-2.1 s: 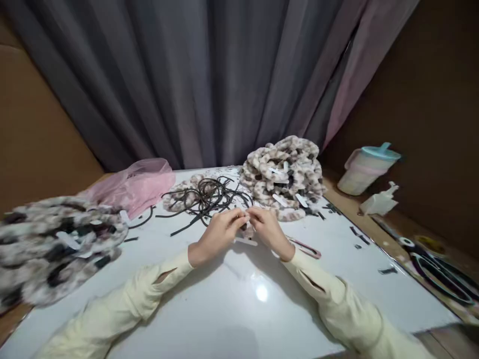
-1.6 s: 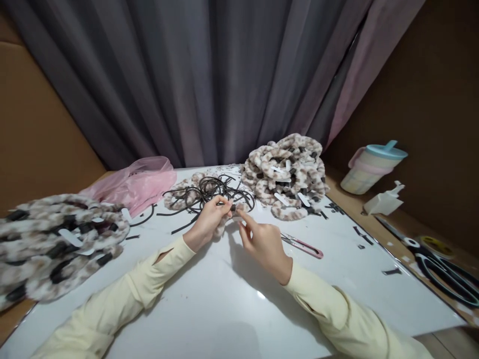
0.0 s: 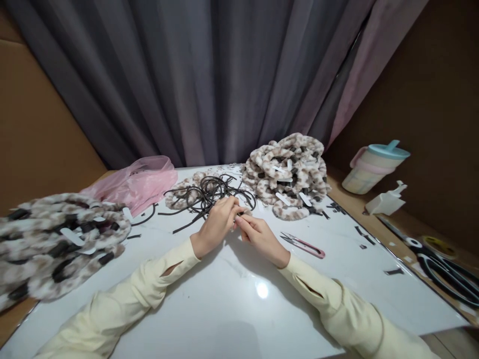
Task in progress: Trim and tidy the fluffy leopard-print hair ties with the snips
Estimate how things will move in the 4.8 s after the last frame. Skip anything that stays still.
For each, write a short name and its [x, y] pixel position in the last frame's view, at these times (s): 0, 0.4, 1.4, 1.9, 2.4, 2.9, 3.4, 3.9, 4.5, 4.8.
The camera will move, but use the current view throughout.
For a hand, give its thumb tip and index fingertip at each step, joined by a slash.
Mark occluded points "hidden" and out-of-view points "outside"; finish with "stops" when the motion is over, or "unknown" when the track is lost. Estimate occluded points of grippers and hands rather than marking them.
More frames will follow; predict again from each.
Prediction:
black cord: [237, 215] [236, 215] [244, 206] [238, 208] [242, 217] [238, 231] [232, 236] [233, 237] [239, 240] [238, 238]
left hand: [239, 207]/[242, 212] [236, 205]/[236, 213] [244, 209]/[237, 217] [240, 198]/[232, 207] [244, 206]/[237, 219] [241, 208]/[242, 209] [238, 203]/[237, 212] [239, 209]/[238, 217] [246, 213]/[242, 221] [238, 201]/[232, 211]
right hand: [238, 217]/[236, 231] [239, 221]/[237, 228] [250, 212]/[244, 205] [240, 219]/[238, 214] [250, 220]/[245, 224] [236, 218]/[249, 230] [234, 216]/[238, 229] [237, 217]/[238, 232] [254, 215]/[249, 218] [248, 210]/[246, 207]

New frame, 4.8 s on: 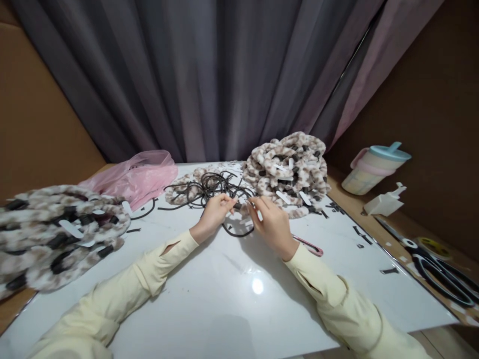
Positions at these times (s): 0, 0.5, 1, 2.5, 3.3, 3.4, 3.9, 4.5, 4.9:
fluffy leopard-print hair tie: [240, 216] [238, 213] [242, 217] [242, 221] [243, 226] [243, 224] [234, 234] stops
black cord: [238, 234] [238, 234] [242, 212] [239, 234] [242, 232] [243, 233] [249, 229] stops
left hand: [239, 198]/[232, 207] [245, 192]/[237, 202] [247, 201]/[239, 208] [241, 207]/[243, 214] [242, 219]/[248, 220] [241, 217]/[245, 215] [251, 227]/[254, 241] [253, 233]/[252, 241] [250, 228]/[247, 239]
right hand: [249, 207]/[247, 204] [242, 211]/[238, 205] [243, 213]/[241, 225] [253, 217]/[246, 214] [244, 213]/[244, 222] [246, 214]/[243, 216] [250, 233]/[243, 228] [251, 235]/[248, 220] [252, 232]/[249, 213]

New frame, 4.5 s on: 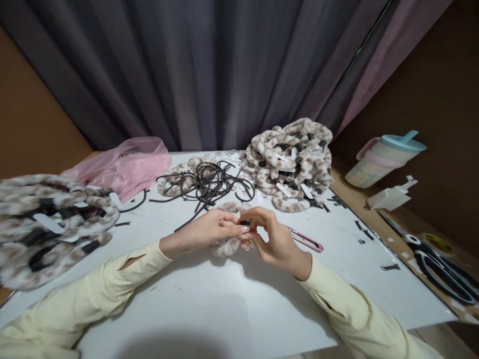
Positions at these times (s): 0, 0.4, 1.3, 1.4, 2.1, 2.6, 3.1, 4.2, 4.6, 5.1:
fluffy leopard-print hair tie: [228, 229] [229, 227] [224, 220] [223, 221] [220, 220] [218, 219] [217, 219] [228, 211] [220, 219] [229, 217]
black cord: [244, 223] [243, 224] [234, 226] [236, 228] [235, 225] [234, 224] [233, 224] [234, 217] [226, 224] [235, 228]
left hand: [251, 231]/[250, 238] [247, 224]/[244, 235] [245, 234]/[240, 243] [243, 231]/[236, 240] [241, 225]/[235, 235] [239, 224]/[233, 233] [237, 224]/[233, 233] [241, 213]/[239, 220] [244, 232]/[238, 243] [248, 244]/[245, 249]
right hand: [249, 233]/[245, 216] [250, 229]/[247, 209] [249, 235]/[252, 236] [247, 236]/[254, 241] [241, 232]/[244, 243] [241, 231]/[242, 243] [240, 230]/[242, 243] [234, 230]/[239, 247] [255, 221]/[251, 216] [254, 237]/[244, 242]

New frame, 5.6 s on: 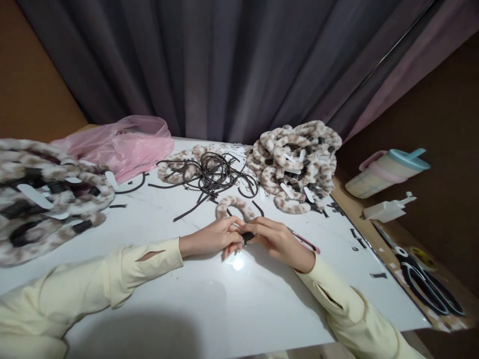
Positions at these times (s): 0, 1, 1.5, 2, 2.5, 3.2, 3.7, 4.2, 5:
small white glue bottle: [385, 210] [385, 210] [385, 210] [385, 210] [385, 210] [385, 210] [385, 210] [387, 210] [279, 235]
left hand: [246, 238]/[246, 233] [256, 235]/[243, 244] [247, 225]/[248, 240] [258, 234]/[244, 244] [251, 226]/[244, 236] [250, 227]/[244, 237] [250, 228]/[241, 238] [249, 226]/[242, 238] [249, 223]/[240, 234]
right hand: [259, 234]/[240, 233] [259, 234]/[251, 234] [260, 231]/[249, 232] [259, 230]/[249, 232] [246, 240]/[256, 253] [253, 242]/[254, 251] [375, 203]/[426, 205] [384, 203]/[383, 207] [289, 235]/[282, 231]

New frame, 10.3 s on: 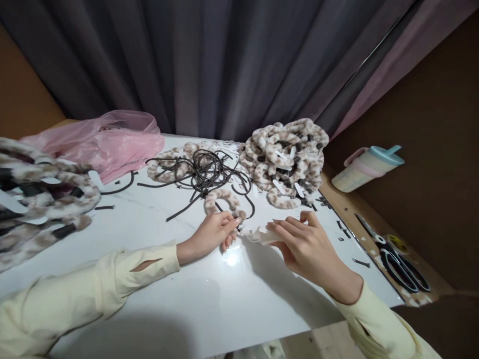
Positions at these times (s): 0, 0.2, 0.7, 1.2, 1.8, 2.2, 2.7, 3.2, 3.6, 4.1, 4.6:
small white glue bottle: [269, 236] [270, 234] [271, 235] [271, 235] [271, 235] [269, 239] [267, 239] [366, 220] [340, 219] stops
right hand: [280, 235]/[271, 231] [279, 233]/[271, 230] [278, 233]/[270, 229] [279, 234]/[271, 230] [280, 234]/[272, 231] [281, 235]/[269, 230] [283, 239]/[267, 232] [360, 221]/[349, 218] [333, 220]/[335, 213] [340, 228]/[359, 220] [291, 222]/[287, 229]

